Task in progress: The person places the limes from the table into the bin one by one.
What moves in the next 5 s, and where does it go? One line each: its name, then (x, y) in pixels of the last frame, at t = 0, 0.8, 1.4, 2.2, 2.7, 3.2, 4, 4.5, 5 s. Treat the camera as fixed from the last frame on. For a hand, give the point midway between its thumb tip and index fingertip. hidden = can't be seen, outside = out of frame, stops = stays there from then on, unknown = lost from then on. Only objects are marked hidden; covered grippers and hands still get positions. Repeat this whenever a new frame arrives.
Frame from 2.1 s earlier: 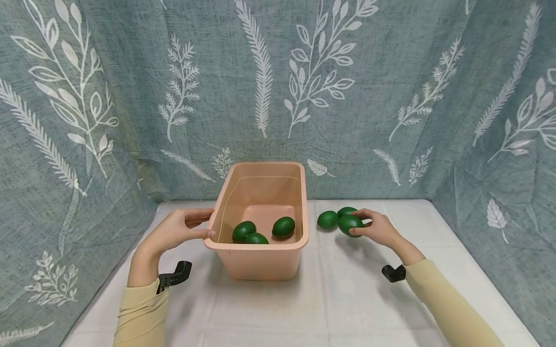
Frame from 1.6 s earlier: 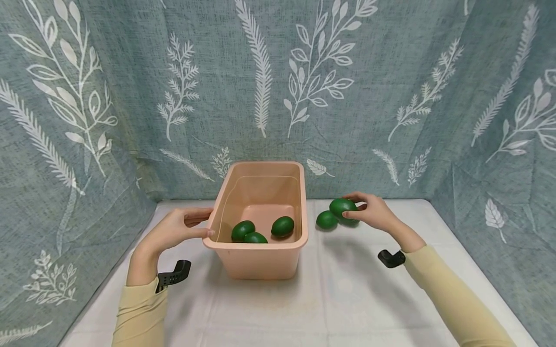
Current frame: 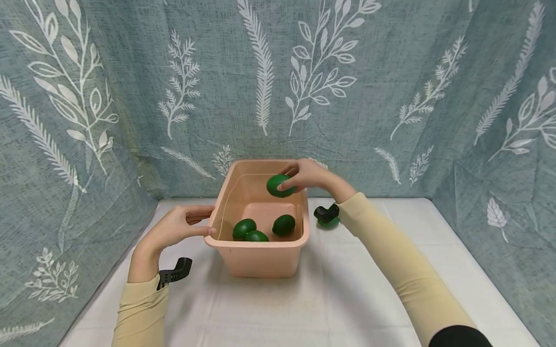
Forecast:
green lime: (280, 186) (258, 205) stops
green lime: (350, 214) (350, 214) (350, 214) (350, 214) (350, 214) (350, 214) (355, 217) (356, 210) (346, 192)
right hand: (268, 180) (293, 174) (327, 187) (340, 198) (339, 206) (339, 210) (343, 214) (344, 206) (335, 189)

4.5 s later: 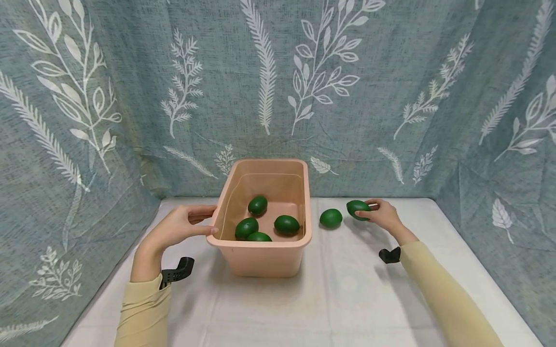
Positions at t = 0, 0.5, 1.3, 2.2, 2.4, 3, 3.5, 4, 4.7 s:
green lime: (359, 210) (349, 192) (311, 173) (267, 216) stops
right hand: (347, 206) (337, 188) (301, 171) (278, 172) (294, 166) (320, 186) (318, 203) (318, 212) (319, 214)

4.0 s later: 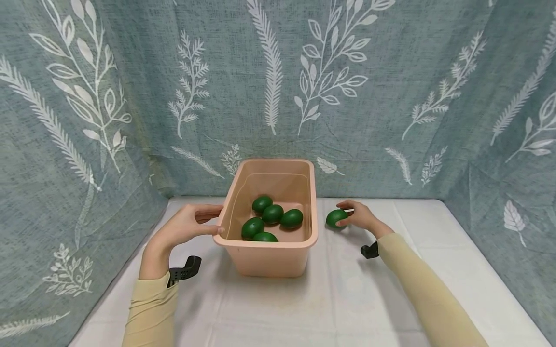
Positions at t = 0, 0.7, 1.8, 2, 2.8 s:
green lime: (337, 220) (339, 221) (341, 194) (333, 188) (291, 191)
right hand: (323, 212) (325, 215) (327, 189) (318, 183) (276, 186)

